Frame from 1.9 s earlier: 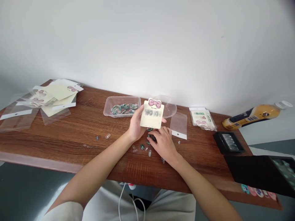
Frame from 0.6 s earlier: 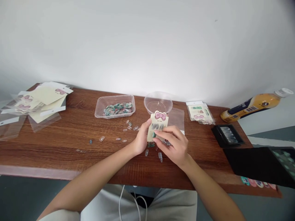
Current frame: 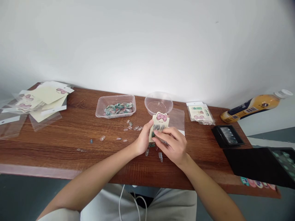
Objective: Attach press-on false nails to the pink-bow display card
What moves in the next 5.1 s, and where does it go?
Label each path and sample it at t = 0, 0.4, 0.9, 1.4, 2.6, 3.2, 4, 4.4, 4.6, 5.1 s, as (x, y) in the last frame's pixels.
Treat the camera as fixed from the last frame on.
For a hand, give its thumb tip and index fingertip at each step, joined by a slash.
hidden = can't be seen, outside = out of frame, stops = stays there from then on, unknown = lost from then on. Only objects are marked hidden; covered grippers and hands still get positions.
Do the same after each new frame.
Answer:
cream display card with pink bow: (159, 128) (159, 128) (158, 128) (158, 128) (156, 124) (155, 124) (154, 121) (149, 117) (146, 115) (146, 116)
large dark green false nail: (153, 134) (153, 134) (153, 134) (153, 133) (151, 130) (151, 130) (150, 128) (145, 123) stops
left hand: (156, 120)/(164, 126) (156, 120)/(164, 127) (157, 119)/(164, 125) (157, 119)/(163, 125) (151, 115)/(160, 118) (152, 115)/(161, 117) (152, 114)/(166, 124) (144, 108)/(161, 117) (140, 106)/(159, 115) (142, 106)/(157, 115)
right hand: (156, 137)/(154, 134) (156, 137)/(154, 134) (155, 136)/(154, 134) (155, 136)/(154, 133) (156, 139)/(152, 133) (157, 138)/(151, 132) (156, 137)/(150, 129) (156, 139)/(155, 140) (151, 145)/(153, 146) (149, 146)/(151, 144)

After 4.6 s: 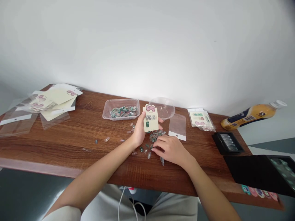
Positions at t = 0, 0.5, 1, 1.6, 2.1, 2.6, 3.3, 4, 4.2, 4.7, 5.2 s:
right hand: (153, 148)/(156, 148) (151, 149)/(153, 147) (152, 146)/(152, 147) (152, 149)/(148, 147) (150, 147)/(149, 147) (154, 143)/(151, 145) (155, 144)/(153, 141) (150, 150)/(149, 149) stops

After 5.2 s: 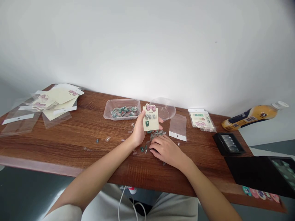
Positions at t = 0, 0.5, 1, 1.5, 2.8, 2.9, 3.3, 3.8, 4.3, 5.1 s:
cream display card with pink bow: (151, 118) (151, 118) (151, 118) (150, 117) (155, 119) (156, 121) (161, 127) (163, 129) stops
large dark green false nail: (147, 123) (147, 123) (147, 123) (147, 123) (150, 126) (151, 127) (157, 133) (158, 135) stops
light green false nail: hidden hidden hidden hidden (170, 132) (168, 133) (162, 136) stops
left hand: (146, 109)/(162, 117) (146, 108)/(162, 116) (146, 108)/(161, 116) (146, 108)/(161, 117) (150, 110)/(166, 115) (151, 112)/(167, 115) (157, 118)/(170, 121) (158, 120)/(170, 122) stops
right hand: (151, 150)/(151, 150) (154, 147)/(149, 147) (155, 144)/(152, 141) (152, 151)/(149, 150) (173, 131)/(171, 128) (170, 135)/(170, 132) (164, 139)/(163, 136) stops

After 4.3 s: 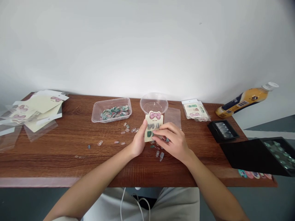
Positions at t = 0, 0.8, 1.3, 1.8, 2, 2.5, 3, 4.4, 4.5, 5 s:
cream display card with pink bow: (154, 127) (154, 127) (154, 127) (154, 127) (154, 126) (154, 127) (154, 126) (139, 116) stops
large dark green false nail: (149, 134) (149, 134) (149, 133) (149, 133) (148, 133) (149, 133) (149, 133) (135, 122) stops
light green false nail: (153, 134) (152, 134) (152, 133) (152, 133) (152, 133) (152, 133) (152, 133) (139, 122) stops
left hand: (148, 118)/(161, 119) (148, 118)/(162, 120) (148, 116)/(161, 117) (147, 116)/(160, 117) (147, 116)/(160, 117) (147, 116)/(161, 118) (148, 116)/(162, 118) (130, 107)/(151, 109) stops
right hand: (155, 136)/(153, 134) (155, 136)/(153, 134) (155, 135)/(152, 133) (155, 135)/(152, 134) (155, 135)/(152, 132) (155, 135)/(153, 134) (155, 134)/(153, 134) (151, 144)/(151, 147) (152, 144)/(151, 146) (149, 149)/(149, 150)

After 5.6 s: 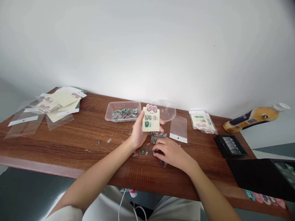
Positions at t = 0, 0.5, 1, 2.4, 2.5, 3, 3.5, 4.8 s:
cream display card with pink bow: (151, 118) (151, 118) (160, 126) (163, 129) stops
large dark green false nail: (147, 124) (147, 124) (154, 132) (158, 135) stops
light green false nail: (150, 124) (150, 124) (158, 132) (161, 135) stops
light green false nail: hidden (158, 145) (163, 140) (163, 136) stops
left hand: (145, 109)/(161, 113) (144, 109)/(162, 115) (155, 116)/(169, 124) (159, 120)/(171, 125) (159, 120)/(171, 124) (158, 119)/(170, 122) stops
right hand: (154, 153)/(154, 152) (159, 148)/(158, 146) (165, 142)/(164, 140) (165, 138)/(164, 136) stops

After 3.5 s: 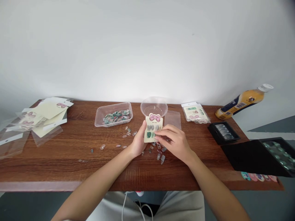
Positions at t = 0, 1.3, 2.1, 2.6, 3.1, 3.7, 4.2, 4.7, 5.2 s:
cream display card with pink bow: (153, 128) (153, 128) (153, 128) (144, 121) (145, 122) (145, 122) (144, 121) (143, 120) (149, 124)
large dark green false nail: (148, 134) (148, 134) (148, 134) (140, 127) (141, 129) (141, 129) (139, 127) (138, 127) (144, 131)
light green false nail: (152, 134) (151, 134) (152, 134) (144, 127) (144, 128) (144, 128) (143, 127) (142, 127) (148, 131)
light green false nail: (154, 135) (153, 134) (154, 134) (146, 126) (147, 128) (147, 128) (145, 127) (145, 126) (150, 131)
small pale translucent false nail: hidden hidden hidden hidden hidden hidden (153, 140) (162, 128) (158, 133)
left hand: (148, 119)/(160, 120) (147, 119)/(160, 119) (147, 118)/(161, 123) (135, 112)/(154, 116) (137, 113)/(156, 119) (137, 112)/(155, 116) (135, 112)/(154, 114) (134, 111)/(152, 111) (141, 115)/(158, 119)
right hand: (157, 136)/(154, 135) (156, 136)/(155, 136) (156, 137)/(155, 133) (149, 152)/(149, 150) (150, 153)/(151, 151) (150, 151)/(151, 150) (154, 142)/(154, 140) (164, 130)/(163, 128) (159, 135)/(159, 133)

